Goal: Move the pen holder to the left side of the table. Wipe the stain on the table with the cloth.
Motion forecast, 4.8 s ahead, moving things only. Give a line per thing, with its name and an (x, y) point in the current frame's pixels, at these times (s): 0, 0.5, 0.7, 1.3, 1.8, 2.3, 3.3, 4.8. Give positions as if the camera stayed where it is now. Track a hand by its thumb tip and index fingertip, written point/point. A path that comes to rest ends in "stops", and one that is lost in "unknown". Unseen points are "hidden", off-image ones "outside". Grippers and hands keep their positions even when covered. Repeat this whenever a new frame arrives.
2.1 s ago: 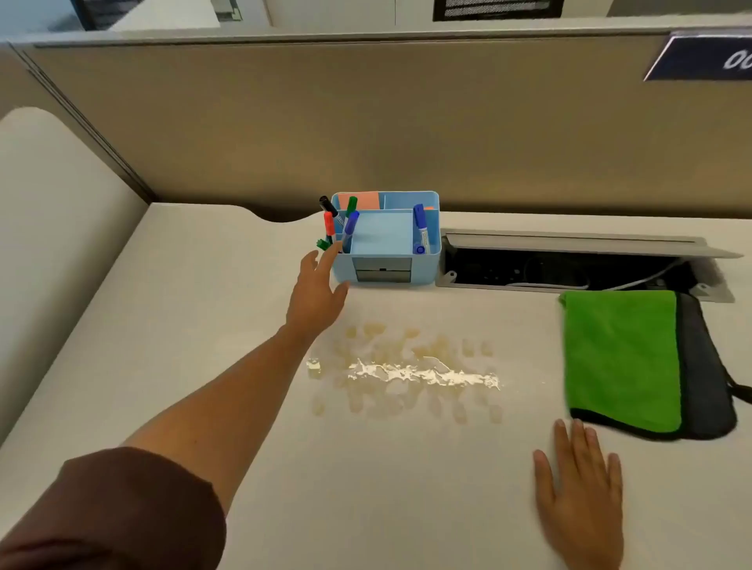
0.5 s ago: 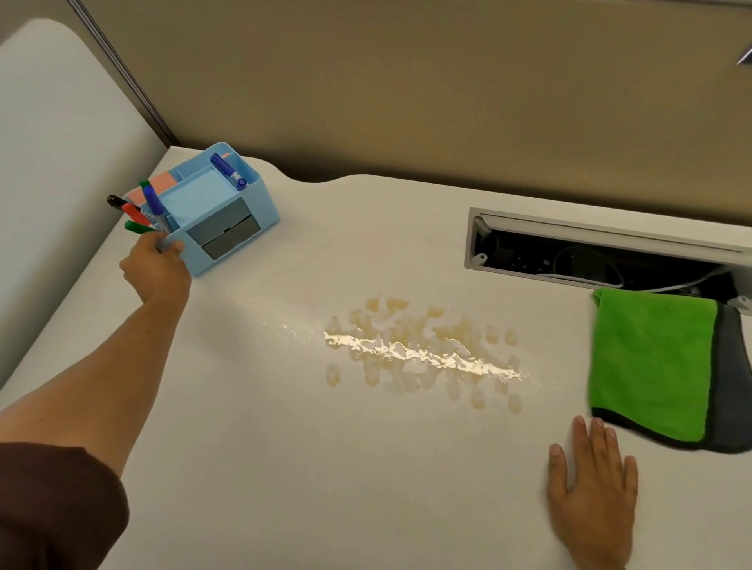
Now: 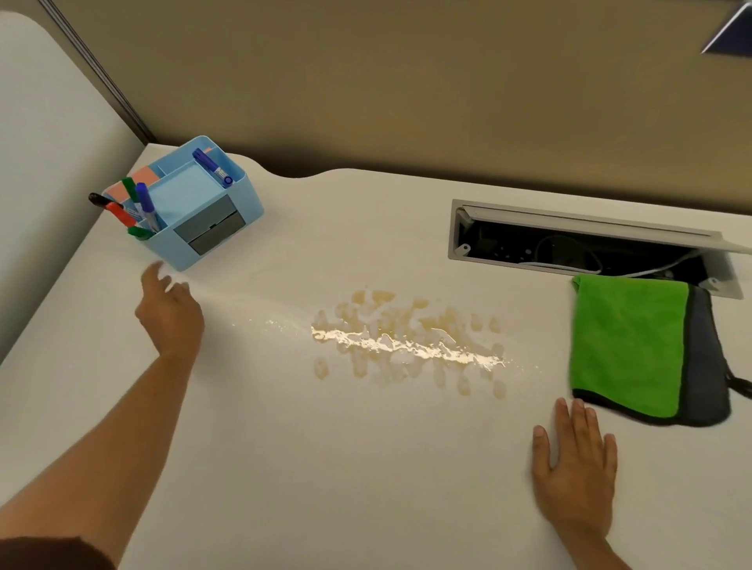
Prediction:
green and gray cloth: (646, 349) (646, 349) (646, 349) (651, 348) (558, 305) (416, 284) (532, 366) (550, 366)
left hand: (183, 285)/(162, 262) (310, 414)/(299, 394) (348, 463)/(341, 438) stops
right hand: (543, 433)/(564, 407) (545, 433)/(572, 406) (572, 433)/(602, 411) (583, 352)/(607, 331) (508, 323)/(510, 302) (385, 328)/(377, 310) (506, 415)/(500, 388) (501, 356)/(519, 341)

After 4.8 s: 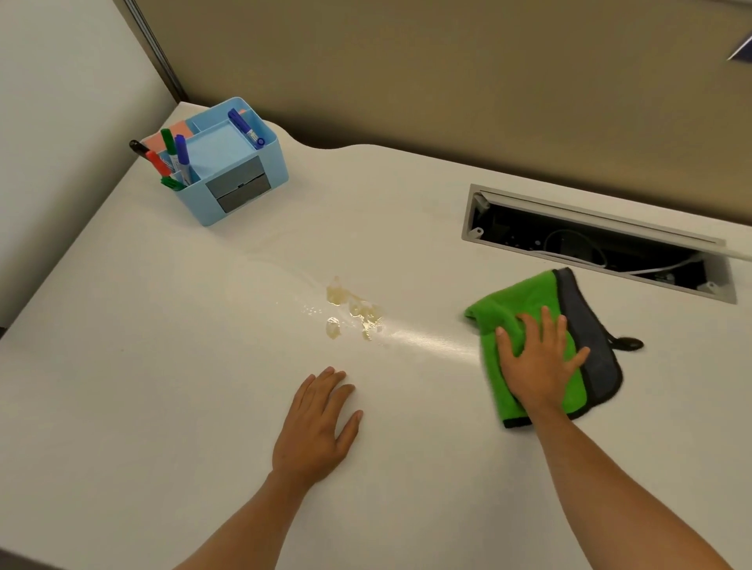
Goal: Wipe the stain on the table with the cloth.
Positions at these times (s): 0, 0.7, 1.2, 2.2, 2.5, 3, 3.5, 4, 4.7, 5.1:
green and gray cloth: (548, 346) (488, 371) (374, 357) (319, 295) (305, 270) (389, 344) (301, 329) (373, 373) (300, 334) (299, 289)
left hand: (356, 413)/(350, 387) (356, 411)/(349, 387) (355, 406)/(344, 374) (343, 306)/(335, 279) (329, 279)/(321, 254) (412, 370)/(412, 329) (323, 344)/(311, 315) (402, 400)/(392, 356) (323, 354)/(310, 321) (327, 298)/(310, 264)
right hand: (502, 331)/(521, 321) (435, 364)/(468, 346) (344, 368)/(353, 338) (539, 451)/(562, 430) stops

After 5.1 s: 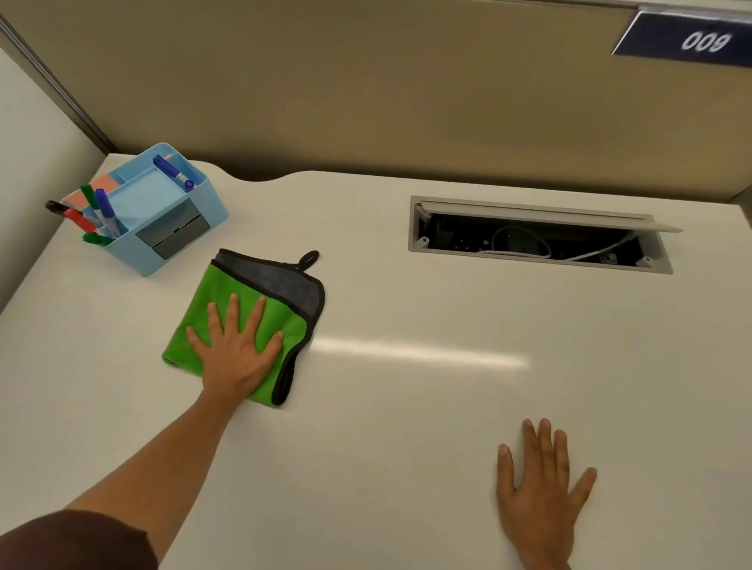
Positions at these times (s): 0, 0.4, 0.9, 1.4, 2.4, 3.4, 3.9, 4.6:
green and gray cloth: (248, 326) (321, 311) (451, 390) (446, 392) (509, 298) (453, 403) (465, 346) (366, 322)
left hand: (279, 330)/(258, 298) (348, 327)/(339, 286) (461, 424)/(473, 374) (352, 421)/(345, 391) (342, 424)/(332, 392) (340, 427)/(330, 391) (340, 428)/(329, 392) (330, 427)/(319, 392)
right hand: (507, 452)/(530, 425) (507, 447)/(528, 424) (507, 451)/(526, 427) (497, 417)/(523, 389) (475, 306)/(479, 287) (411, 428)/(422, 397) (426, 358)/(437, 333) (339, 351)/(338, 326)

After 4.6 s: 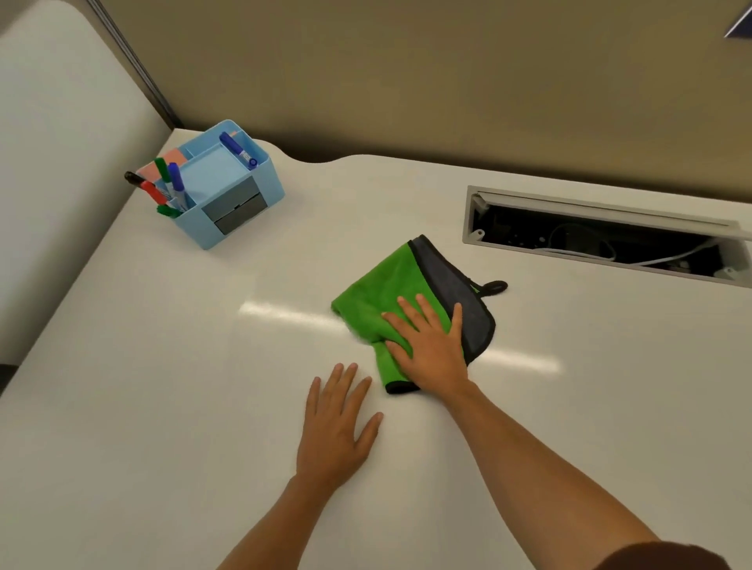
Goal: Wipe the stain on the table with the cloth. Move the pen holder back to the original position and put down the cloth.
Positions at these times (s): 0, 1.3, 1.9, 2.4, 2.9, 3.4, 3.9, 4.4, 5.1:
green and gray cloth: (416, 313) (476, 314) (536, 388) (395, 420) (388, 414) (301, 381) (442, 418) (504, 449) (554, 409)
left hand: (376, 413)/(366, 378) (323, 408)/(312, 381) (326, 412)/(311, 382) (383, 425)/(376, 392) (422, 449)/(401, 403) (341, 394)/(314, 355) (470, 474)/(459, 413) (515, 491)/(521, 438) (241, 247)/(205, 225)
right hand: (388, 339)/(387, 315) (445, 335)/(447, 308) (484, 398)/(502, 364) (371, 469)/(369, 415) (567, 497)/(587, 457) (567, 491)/(588, 457) (568, 488)/(586, 458) (507, 414)/(563, 399) (586, 369)/(624, 362)

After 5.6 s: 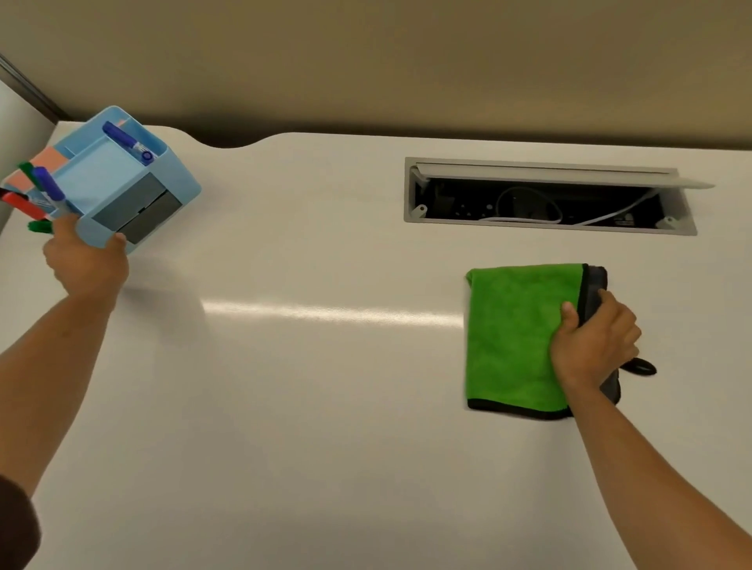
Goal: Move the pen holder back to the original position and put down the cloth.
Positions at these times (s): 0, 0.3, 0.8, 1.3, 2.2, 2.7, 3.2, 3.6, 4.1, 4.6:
light blue pen holder: (109, 182) (110, 183) (212, 184) (340, 200) (344, 211) (343, 209) (345, 178) (345, 170) stops
green and gray cloth: (542, 341) (542, 340) (542, 340) (542, 340) (542, 340) (530, 340) (615, 285) (615, 273) (622, 289) (626, 292)
left hand: (123, 231)/(86, 221) (92, 232)/(81, 230) (183, 230)/(171, 230) (295, 233)/(287, 225) (299, 247)/(292, 236) (315, 243)/(294, 225) (315, 204)/(298, 195) (317, 201)/(297, 181) (322, 214)/(296, 172) (327, 291)/(299, 257)
right hand: (571, 305)/(603, 298) (503, 318)/(533, 293) (483, 323)/(527, 292) (486, 322)/(528, 293) (531, 316)/(588, 311) (549, 311)/(571, 316) (658, 252)/(650, 251) (659, 238)/(650, 242) (565, 292)/(595, 261) (537, 298)/(564, 270)

